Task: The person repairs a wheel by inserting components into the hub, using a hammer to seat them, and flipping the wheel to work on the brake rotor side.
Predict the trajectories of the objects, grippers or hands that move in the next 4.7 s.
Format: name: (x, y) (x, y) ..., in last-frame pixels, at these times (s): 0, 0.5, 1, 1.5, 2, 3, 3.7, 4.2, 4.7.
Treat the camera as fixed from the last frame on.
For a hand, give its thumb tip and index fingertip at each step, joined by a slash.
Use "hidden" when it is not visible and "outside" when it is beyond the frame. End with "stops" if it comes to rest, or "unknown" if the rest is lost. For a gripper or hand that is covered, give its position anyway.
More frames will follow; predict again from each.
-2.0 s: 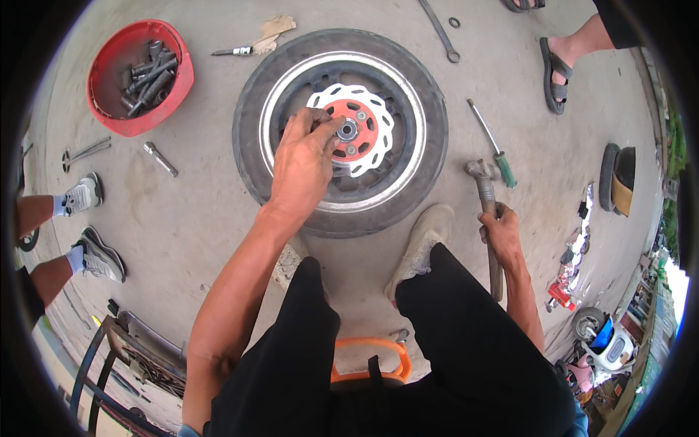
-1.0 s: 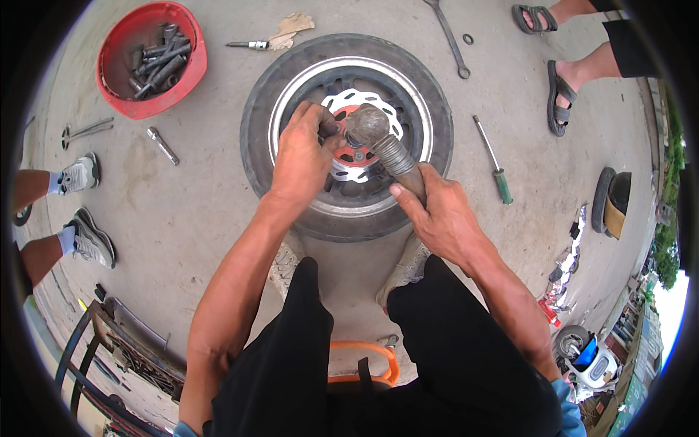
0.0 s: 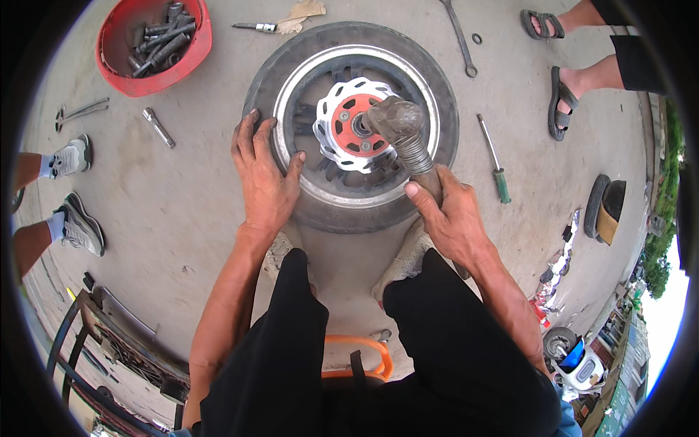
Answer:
hammer with wooden handle: (416, 156) (417, 163) (403, 156) (402, 160) (399, 159) (405, 153) (432, 150) (429, 156) (414, 156)
right hand: (405, 188)/(421, 187) (407, 187)/(420, 184) (400, 183)/(419, 182) (397, 184)/(414, 184) (396, 185)/(413, 184) (403, 175)/(420, 179) (411, 177)/(424, 177) (407, 177)/(420, 177) (407, 176)/(419, 168)

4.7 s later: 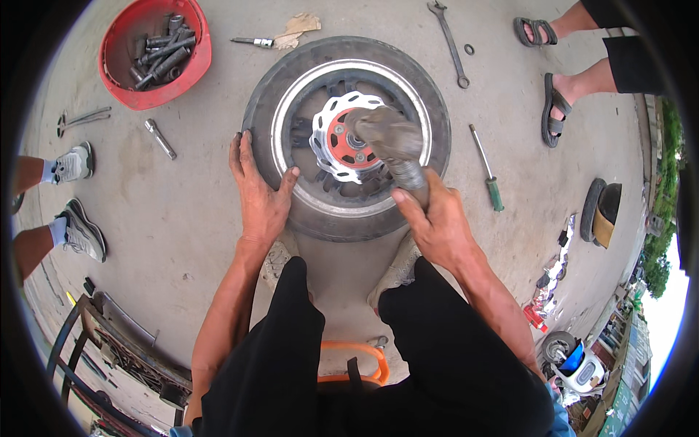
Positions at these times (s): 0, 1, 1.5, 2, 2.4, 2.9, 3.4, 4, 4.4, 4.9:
scooter wheel with tire and red brake rotor: (346, 139) (346, 139) (346, 139) (346, 139) (346, 139) (346, 139) (346, 139) (349, 139) (353, 150) (383, 129)
hammer with wooden handle: (405, 169) (403, 166) (478, 209) (468, 217) (459, 224) (487, 214) stops
left hand: (295, 170)/(246, 132) (298, 172)/(251, 135) (289, 178)/(247, 144) (275, 175)/(238, 145) (266, 175)/(232, 144) (274, 174)/(235, 143) (278, 178)/(236, 145) (279, 164)/(238, 142) (251, 172)/(226, 146) (264, 154)/(214, 81)
right hand: (399, 189)/(411, 180) (395, 185)/(404, 187) (469, 213)/(467, 230) (457, 217)/(455, 233) (449, 223)/(447, 233) (510, 208)/(525, 189) (406, 335)/(391, 298) (431, 160)/(440, 153) (455, 172)/(454, 169) (540, 120)/(491, 104)

